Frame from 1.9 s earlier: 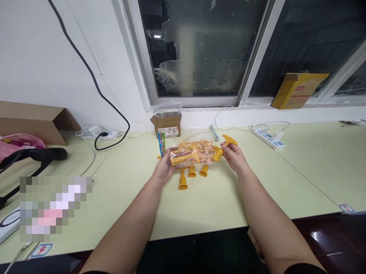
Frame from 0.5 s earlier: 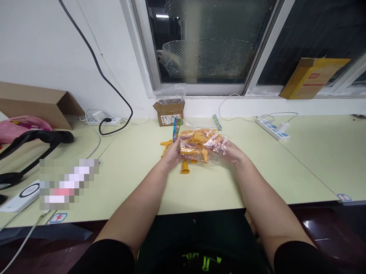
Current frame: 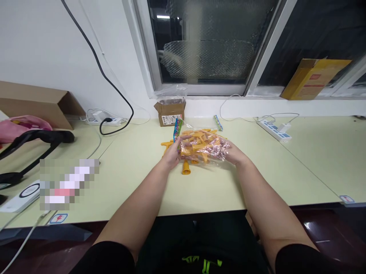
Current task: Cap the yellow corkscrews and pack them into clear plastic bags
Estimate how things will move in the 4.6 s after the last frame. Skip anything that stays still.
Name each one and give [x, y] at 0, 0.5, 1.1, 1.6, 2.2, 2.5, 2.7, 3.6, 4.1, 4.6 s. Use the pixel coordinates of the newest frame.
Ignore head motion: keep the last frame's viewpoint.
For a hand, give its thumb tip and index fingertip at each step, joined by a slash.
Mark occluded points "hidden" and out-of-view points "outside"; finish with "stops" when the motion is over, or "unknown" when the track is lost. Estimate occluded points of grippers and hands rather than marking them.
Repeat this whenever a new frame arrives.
clear plastic bag of yellow corkscrews: [201, 147] [200, 145] [193, 141] [189, 141] [190, 143] [190, 144] [191, 146] [194, 145] stops
yellow corkscrew: [205, 158] [205, 158] [205, 158] [209, 157] [222, 141] [215, 140] [221, 142] [209, 138] hidden hidden
left hand: [181, 136]/[190, 137] [183, 137]/[191, 138] [175, 133]/[180, 132] [172, 133]/[177, 134] [172, 133]/[175, 136] [174, 134]/[178, 137] [177, 136]/[180, 139] [180, 136]/[186, 137] [182, 138]/[186, 136] [188, 145]/[188, 140]
right hand: [212, 148]/[208, 142] [207, 148]/[206, 147] [224, 134]/[224, 134] [212, 163]/[206, 156] [222, 137]/[217, 138] [217, 151]/[214, 141] [220, 147]/[217, 142] [212, 141]/[213, 140] [208, 142]/[209, 146] [204, 155]/[205, 136]

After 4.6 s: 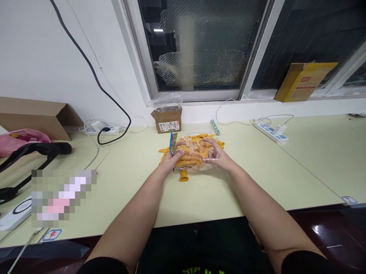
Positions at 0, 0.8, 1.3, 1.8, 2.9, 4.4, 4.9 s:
clear plastic bag of yellow corkscrews: [193, 153] [183, 149] [189, 152] [189, 152] [189, 152] [193, 154] [193, 155]
yellow corkscrew: [192, 164] [192, 164] [203, 157] [212, 151] [218, 139] [203, 147] hidden
left hand: [185, 152]/[185, 146] [165, 139]/[168, 141] [173, 142]/[175, 144] [171, 142]/[173, 143] [172, 143]/[173, 143] [181, 149]/[182, 146] [183, 152]/[183, 146]
right hand: [201, 161]/[202, 142] [197, 164]/[193, 162] unknown

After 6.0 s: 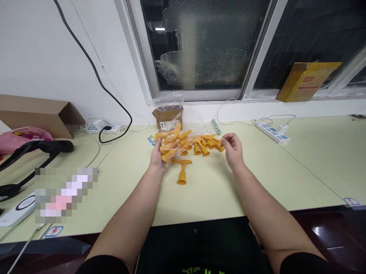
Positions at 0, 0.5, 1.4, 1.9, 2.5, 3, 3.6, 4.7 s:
clear plastic bag of yellow corkscrews: [173, 144] [178, 146] [184, 151] [187, 152] [190, 156] [192, 158] [190, 155] [193, 163]
yellow corkscrew: [202, 148] [203, 150] [214, 145] [209, 144] [202, 147] [207, 154] hidden hidden
left hand: [162, 137]/[172, 136] [162, 138]/[175, 139] [173, 142]/[170, 140] [175, 142]/[173, 141] [179, 144]/[180, 144] [180, 146]/[179, 144] [182, 146]/[177, 144] unknown
right hand: [221, 139]/[222, 139] [205, 155]/[209, 158] [213, 146]/[219, 136] [212, 145]/[214, 143] [204, 149]/[206, 148] [205, 151]/[202, 145] [204, 152]/[204, 153] [203, 154]/[200, 153]

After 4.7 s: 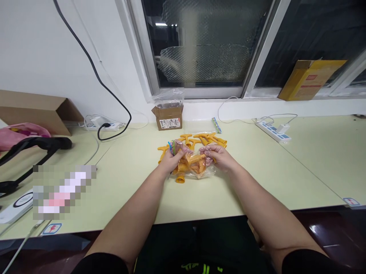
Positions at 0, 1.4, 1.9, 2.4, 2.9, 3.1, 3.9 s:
clear plastic bag of yellow corkscrews: [193, 161] [193, 150] [191, 147] [195, 143] [197, 153] [192, 156] [191, 167]
right hand: [203, 153]/[200, 151] [206, 143]/[203, 141] [211, 141]/[208, 138] [213, 123]/[213, 130] [203, 123]/[207, 130] [198, 133]/[203, 137] [198, 153]/[199, 150]

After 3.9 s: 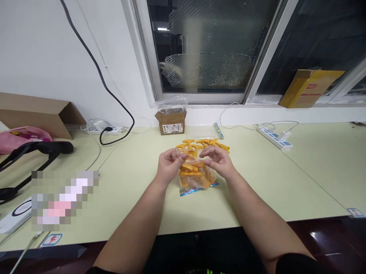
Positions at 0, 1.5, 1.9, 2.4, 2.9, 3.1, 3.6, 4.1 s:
clear plastic bag of yellow corkscrews: [196, 175] [205, 175] [208, 188] [196, 184] [240, 144] [253, 151] [266, 154] [266, 154]
left hand: [187, 155]/[174, 164] [195, 160]/[192, 155] [198, 168]/[197, 159] [187, 151]/[181, 145] [194, 164]/[196, 161] [198, 171]/[202, 167] [196, 173]/[201, 169] [196, 173]/[200, 169]
right hand: [204, 162]/[204, 158] [207, 153]/[202, 159] [202, 159]/[200, 163] [201, 160]/[199, 163] [260, 140]/[255, 141] [276, 149]/[270, 149] [274, 148]/[277, 144] [226, 139]/[222, 137]

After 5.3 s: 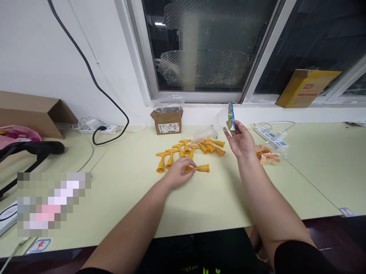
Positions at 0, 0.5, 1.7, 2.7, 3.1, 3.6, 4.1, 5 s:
clear plastic bag with colorful header: [214, 131] [206, 143] [175, 149] [188, 161] [193, 165] [193, 171] [164, 158] [163, 152]
yellow corkscrew: [199, 168] [197, 169] hidden hidden hidden hidden [197, 170] [219, 145]
left hand: [194, 170]/[197, 169] [186, 156]/[181, 152] [192, 159]/[185, 159] [211, 193]/[208, 178] [192, 156]/[189, 152] [183, 156]/[192, 153] [153, 144]/[164, 145] [142, 146]/[158, 144]
right hand: [235, 125]/[234, 124] [234, 144]/[236, 144] [193, 163]/[186, 156] unknown

